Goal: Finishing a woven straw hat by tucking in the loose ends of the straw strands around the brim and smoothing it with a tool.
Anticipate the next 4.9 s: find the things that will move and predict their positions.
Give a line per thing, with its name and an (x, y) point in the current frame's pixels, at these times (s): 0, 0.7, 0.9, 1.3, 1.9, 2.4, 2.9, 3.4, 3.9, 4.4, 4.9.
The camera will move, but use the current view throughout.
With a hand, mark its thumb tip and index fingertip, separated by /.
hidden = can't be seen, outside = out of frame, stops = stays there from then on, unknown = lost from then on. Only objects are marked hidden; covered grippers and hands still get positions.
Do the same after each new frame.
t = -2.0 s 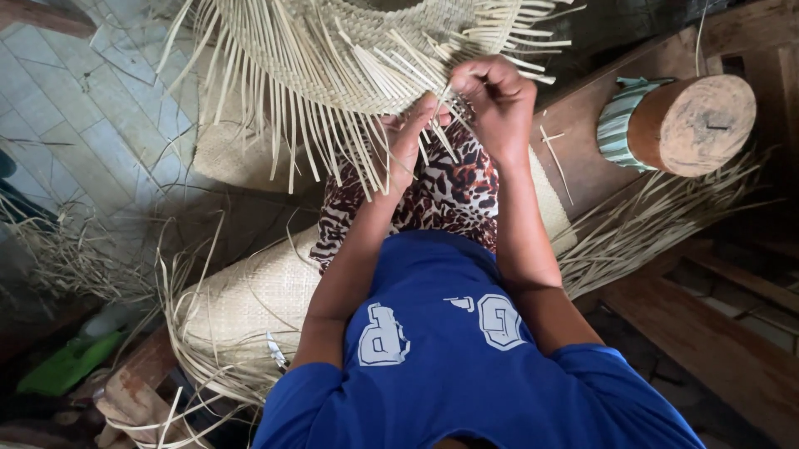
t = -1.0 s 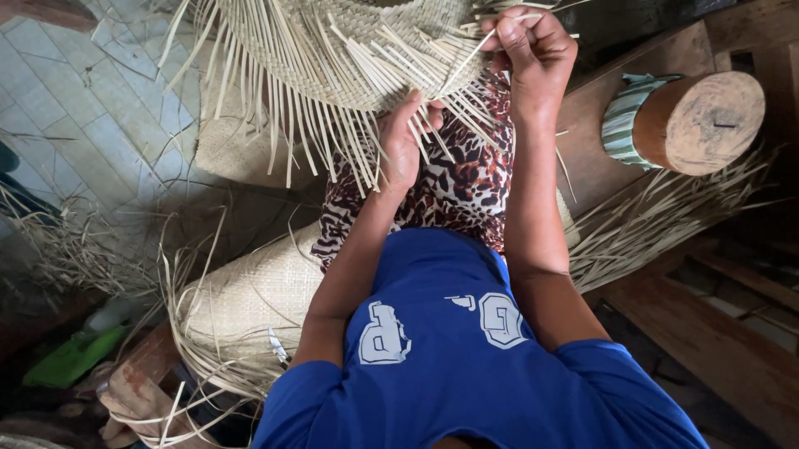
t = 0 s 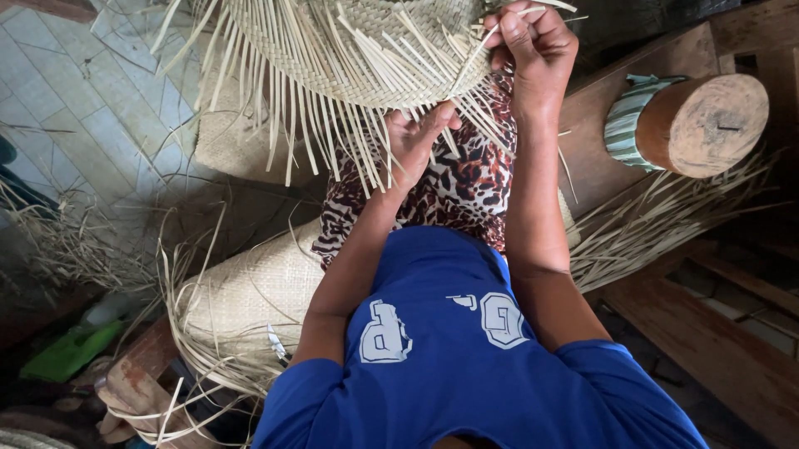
woven straw hat: (366, 31) (373, 35) (374, 34) (372, 38) (372, 44) stops
left hand: (445, 125)/(412, 132) (444, 111)/(446, 96) (447, 103)/(455, 103) (444, 110)/(447, 99) (443, 113)/(452, 106) (453, 111)/(453, 95) (463, 111)/(455, 99) (456, 112)/(453, 104) (451, 110)/(453, 105) (452, 105)/(453, 107) (439, 113)/(442, 99)
right hand: (509, 18)/(508, 15) (501, 88)/(504, 83) (449, 152)/(453, 146) (470, 110)/(462, 110) (471, 102)/(463, 105) (470, 101)/(462, 102) (473, 98)/(463, 101) (475, 99)/(465, 101) (472, 100)/(465, 102) (466, 102)/(462, 107) (467, 91)/(467, 93)

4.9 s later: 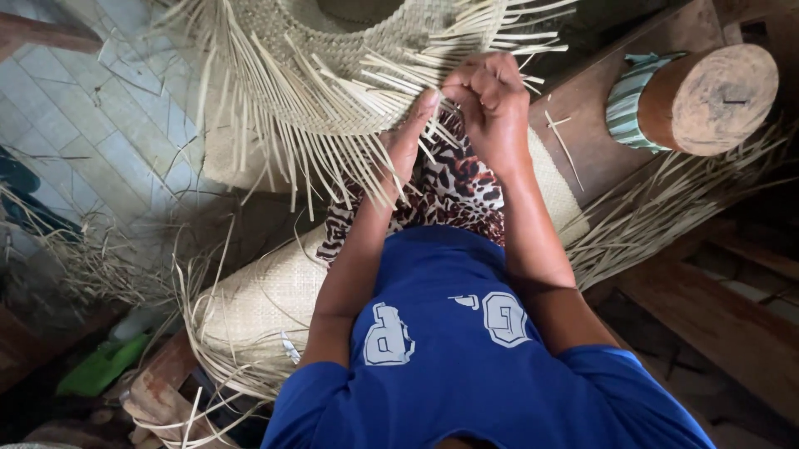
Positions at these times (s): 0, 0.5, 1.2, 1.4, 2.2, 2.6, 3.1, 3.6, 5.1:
left hand: (427, 108)/(430, 93) (431, 122)/(429, 101) (421, 107)/(421, 92) (419, 107)/(417, 87) (418, 116)/(412, 109) (420, 114)/(417, 103) (426, 119)/(424, 112) (422, 112)/(424, 108) (444, 94)/(441, 111)
right hand: (448, 85)/(448, 87) (478, 3)/outside (462, 20)/(465, 23) (435, 44)/(440, 42) (439, 39)/(447, 45) (459, 19)/(467, 27) (447, 35)/(464, 31) (441, 119)/(427, 105) (447, 100)/(445, 105)

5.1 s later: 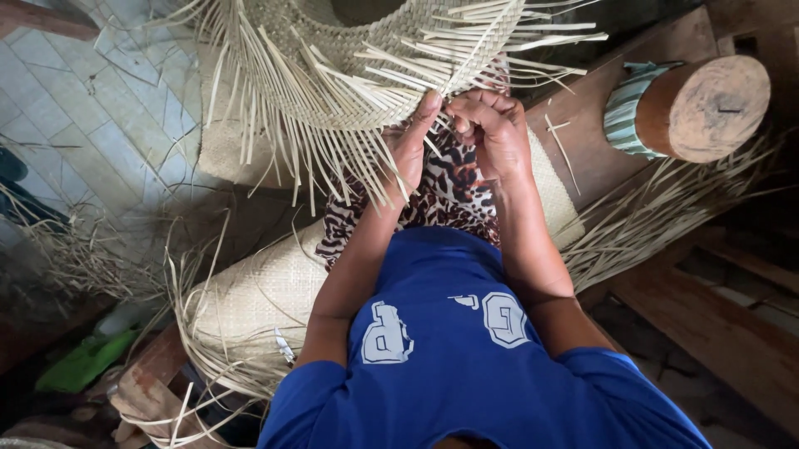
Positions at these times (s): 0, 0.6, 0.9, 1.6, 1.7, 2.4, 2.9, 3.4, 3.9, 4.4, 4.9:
woven straw hat: (362, 44) (359, 39) (357, 41) (364, 37) (364, 35) (366, 33) (369, 39) (363, 38) (359, 42) (359, 39) (340, 34)
left hand: (453, 98)/(447, 114) (451, 95)/(453, 99) (448, 96)/(454, 93) (433, 106)/(441, 90) (434, 103)/(441, 84) (431, 95)/(442, 80) (437, 84)/(444, 96) (442, 78)/(451, 94) (452, 84)/(446, 102) (442, 103)/(442, 95) (426, 107)/(426, 92)
right hand: (455, 104)/(452, 108) (456, 87)/(450, 103) (458, 83)/(449, 98) (463, 103)/(464, 114) (451, 115)/(452, 115) (465, 90)/(462, 94) (465, 97)/(460, 99) (456, 92)/(455, 95) (452, 92)/(456, 95) (453, 94)/(455, 105) (439, 84)/(444, 58)

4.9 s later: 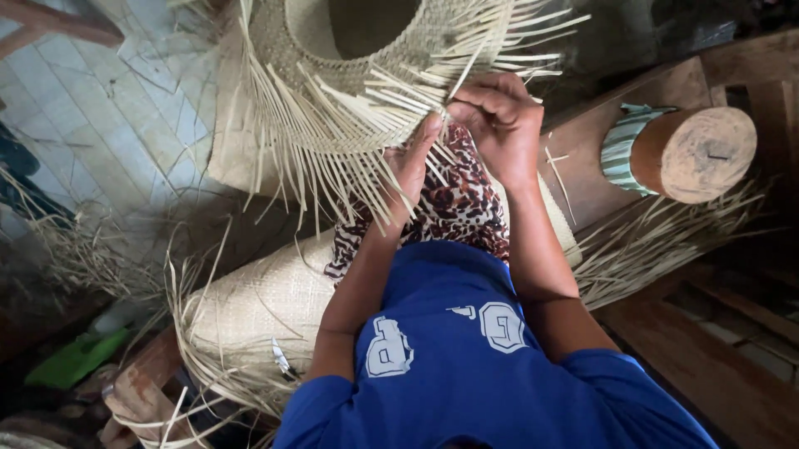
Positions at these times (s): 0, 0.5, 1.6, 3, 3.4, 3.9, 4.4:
woven straw hat: (362, 62) (356, 64) (346, 74) (362, 72) (365, 75) (369, 75) (371, 74)
right hand: (450, 111)/(456, 89) (448, 109)/(448, 88) (476, 60)/(475, 57) (447, 130)/(445, 135) (450, 130)/(446, 132) (452, 121)/(447, 124) (453, 121)/(447, 123)

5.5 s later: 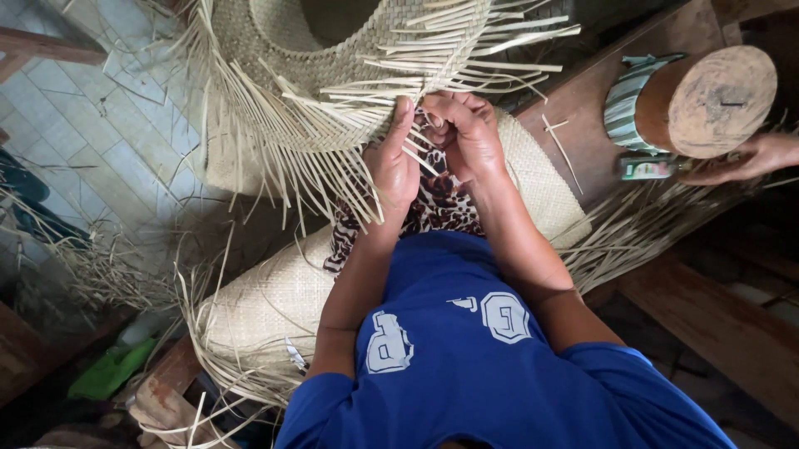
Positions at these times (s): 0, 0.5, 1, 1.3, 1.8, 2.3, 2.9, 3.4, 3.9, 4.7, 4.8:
woven straw hat: (341, 56) (341, 55) (335, 55) (334, 55) (336, 56) (338, 61) (332, 63) (332, 69) (325, 76) (307, 69) (306, 71)
left hand: (410, 111)/(406, 98) (408, 112)/(406, 101) (407, 114)/(406, 101) (406, 117)/(407, 102) (404, 113)/(406, 99) (412, 114)/(415, 100) (409, 116)/(415, 101) (409, 114)/(417, 99) (409, 117)/(419, 102) (399, 127)/(398, 117) (401, 130)/(400, 122)
right hand: (430, 100)/(435, 108) (429, 100)/(433, 103) (423, 94)/(420, 102) (420, 93)/(420, 104) (421, 99)/(422, 105) (431, 89)/(428, 99) (424, 95)/(428, 94) (422, 100)/(427, 94) (423, 99)/(432, 98) (440, 85)/(427, 87) (450, 61)/(448, 64)

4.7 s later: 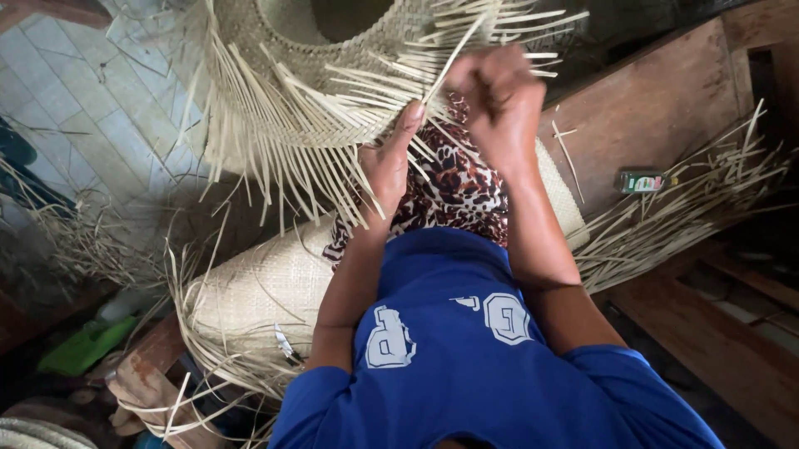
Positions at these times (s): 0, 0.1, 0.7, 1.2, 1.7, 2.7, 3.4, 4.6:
woven straw hat: (331, 54) (333, 55) (326, 48) (325, 23) outside outside (287, 9) (306, 10)
small glass bottle with yellow cap: (645, 182) (645, 182) (645, 182) (649, 181) (664, 192) hidden hidden outside
left hand: (415, 123)/(413, 113) (415, 127)/(415, 118) (397, 176)/(390, 162) (303, 108)/(283, 115) (147, 51)/(145, 14) (424, 172)/(395, 116) (417, 105)/(414, 96) (412, 73)/(417, 50)
right hand: (465, 84)/(453, 83) (477, 60)/(477, 63) (623, 87)/(655, 52) (634, 164)/(669, 171) (647, 172)/(693, 174) (592, 56)/(551, 32) outside outside

